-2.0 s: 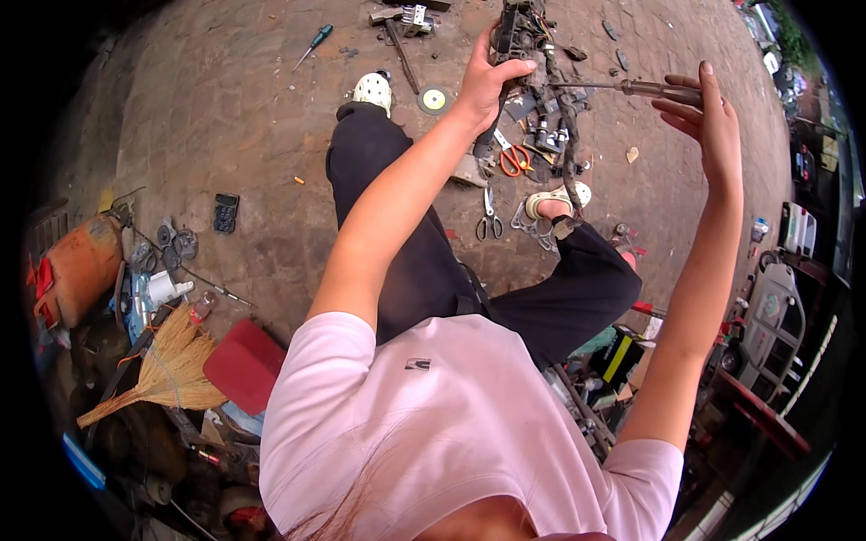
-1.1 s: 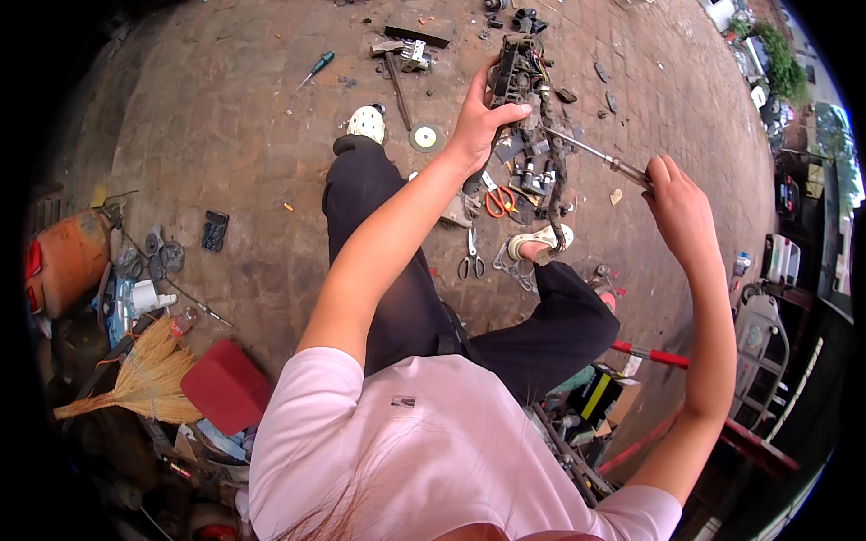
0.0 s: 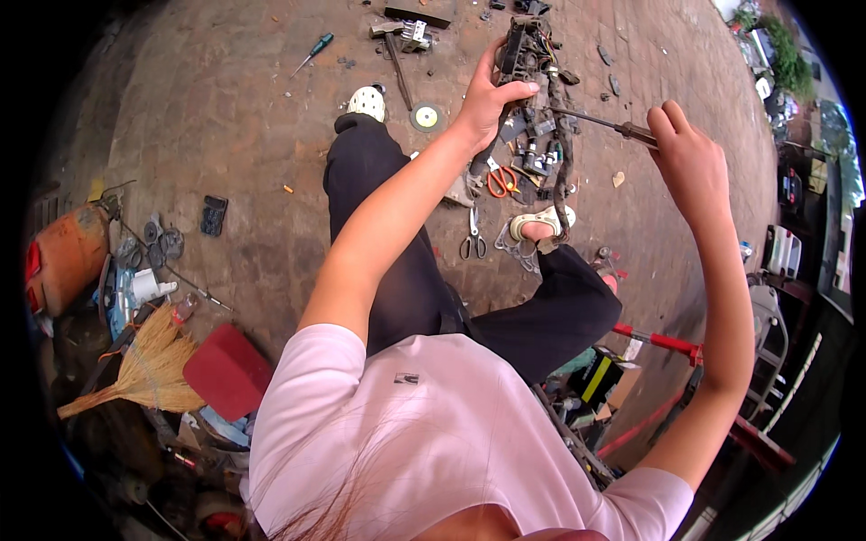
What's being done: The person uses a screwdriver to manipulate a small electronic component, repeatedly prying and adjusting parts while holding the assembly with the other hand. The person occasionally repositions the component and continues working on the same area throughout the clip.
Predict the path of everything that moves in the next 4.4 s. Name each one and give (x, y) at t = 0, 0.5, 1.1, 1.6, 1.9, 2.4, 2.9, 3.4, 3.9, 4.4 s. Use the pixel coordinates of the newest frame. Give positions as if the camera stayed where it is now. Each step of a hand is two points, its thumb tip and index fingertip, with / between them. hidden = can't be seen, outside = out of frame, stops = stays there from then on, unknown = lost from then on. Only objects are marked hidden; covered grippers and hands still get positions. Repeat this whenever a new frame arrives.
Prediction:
black switch assembly with wiring harness: (525, 57) (527, 59) (496, 78) (496, 101) (495, 97) (495, 97) (486, 104) (519, 122) (521, 123) (539, 120)
long dark-handled screwdriver: (624, 128) (627, 127) (563, 115) (550, 122) (548, 122) (573, 129) (557, 169) (543, 143) (530, 134) (588, 142)
left hand: (537, 90)/(513, 42) (536, 90)/(517, 42) (519, 97)/(483, 69) (517, 119)/(479, 94) (516, 113)/(480, 94) (518, 110)/(487, 96) (508, 125)/(469, 102) (526, 141)/(503, 110) (523, 144)/(504, 108) (539, 142)/(526, 106)
right hand: (644, 144)/(661, 131) (653, 128)/(655, 125) (537, 119)/(529, 129) (521, 133)/(520, 143) (524, 138)/(524, 139) (554, 145)/(552, 141) (526, 174)/(529, 167) (523, 162)/(535, 147) (514, 165)/(534, 133) (545, 166)/(551, 134)

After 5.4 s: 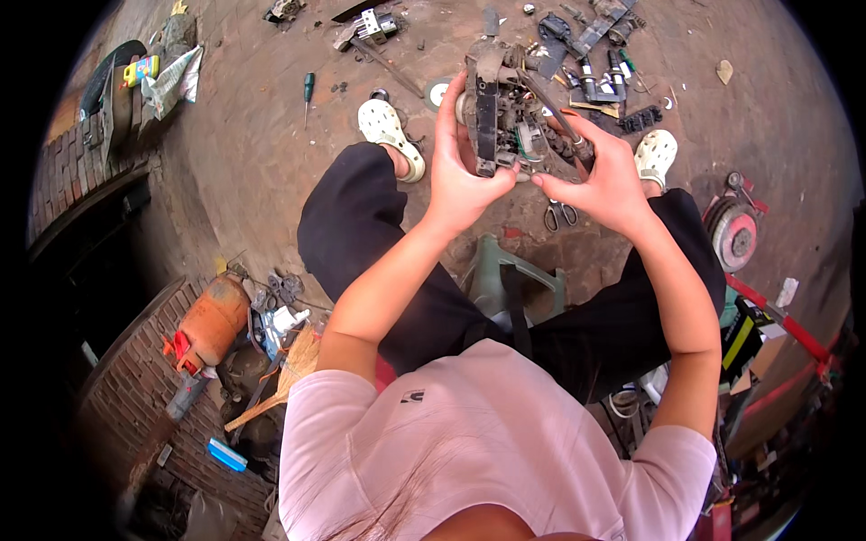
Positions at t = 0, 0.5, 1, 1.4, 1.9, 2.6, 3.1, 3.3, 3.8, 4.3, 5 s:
black switch assembly with wiring harness: (501, 108) (493, 110) (496, 115) (470, 108) (480, 110) (508, 120) (478, 101) (467, 94) (460, 89) (469, 90) (454, 85)
long dark-handled screwdriver: (559, 118) (580, 122) (592, 121) (554, 104) (531, 112) (569, 144) (533, 166) (529, 172) (560, 132) (576, 150) (559, 87)
left hand: (515, 164)/(457, 73) (500, 167)/(461, 81) (496, 171)/(466, 89) (494, 139)/(452, 103) (488, 141)/(461, 100) (504, 175)/(485, 105) (485, 158)/(451, 84) (475, 153)/(440, 78) (463, 153)/(446, 77) (456, 161)/(475, 94) (464, 137)/(433, 77)
right hand: (542, 179)/(554, 119) (556, 181)/(546, 132) (564, 187)/(548, 141) (539, 149)/(546, 117) (523, 137)/(545, 126) (566, 164)/(578, 144) (532, 178)/(539, 146) (531, 178)/(535, 141) (560, 142)/(570, 118) (579, 143)/(580, 116) (567, 130)/(575, 103)

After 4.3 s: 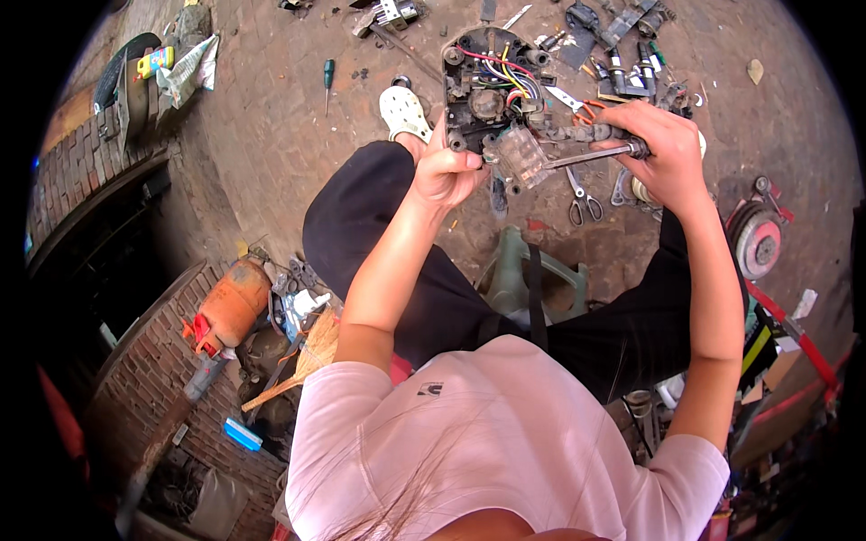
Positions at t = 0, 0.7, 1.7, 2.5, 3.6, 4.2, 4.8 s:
black switch assembly with wiring harness: (490, 87) (475, 80) (470, 99) (494, 109) (339, 74) (344, 95) (326, 120)
long dark-handled screwdriver: (602, 154) (585, 85) (601, 178) (581, 192) (608, 199) (634, 123) hidden
left hand: (477, 162)/(498, 90) (486, 135)/(454, 70) (489, 131)/(449, 92) (485, 163)/(478, 74) (368, 90)/(330, 76) (371, 103)/(340, 98) (346, 127)/(320, 122)
right hand: (605, 146)/(607, 118) (593, 131)/(602, 102) (592, 181)/(600, 178) (592, 239)/(595, 206) (601, 210)/(604, 216) (622, 140)/(634, 129) (589, 139)/(599, 126)

